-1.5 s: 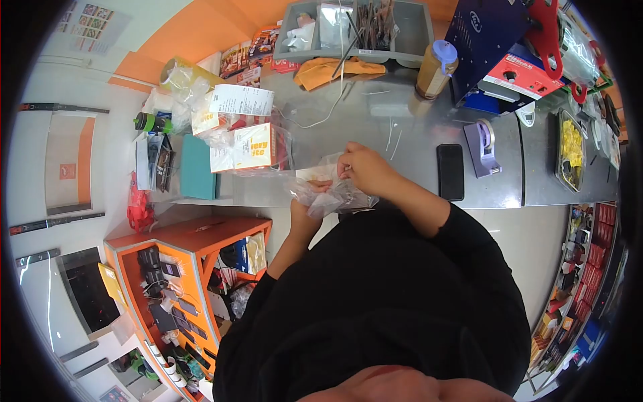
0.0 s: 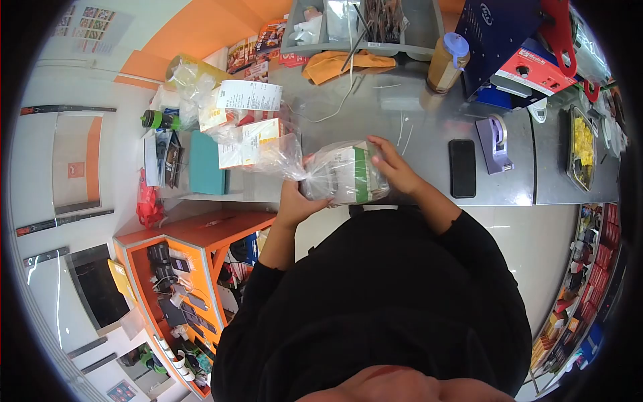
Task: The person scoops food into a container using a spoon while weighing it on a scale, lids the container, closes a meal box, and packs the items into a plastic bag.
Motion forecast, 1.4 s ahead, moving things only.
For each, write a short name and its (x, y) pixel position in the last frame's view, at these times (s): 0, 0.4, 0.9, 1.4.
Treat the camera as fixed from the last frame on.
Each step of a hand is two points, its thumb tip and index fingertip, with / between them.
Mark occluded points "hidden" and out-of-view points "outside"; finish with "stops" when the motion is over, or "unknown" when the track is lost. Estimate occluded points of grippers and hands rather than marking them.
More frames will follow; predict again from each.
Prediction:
clear plastic bag with packed meal box: (344, 174) (343, 175) (364, 176) (395, 183)
left hand: (330, 200)/(313, 159) (329, 211)/(305, 152) (368, 212)/(315, 136) (413, 231)/(333, 150)
right hand: (373, 158)/(370, 138) (393, 149)/(374, 139) (432, 154)/(391, 159) (453, 160)/(408, 161)

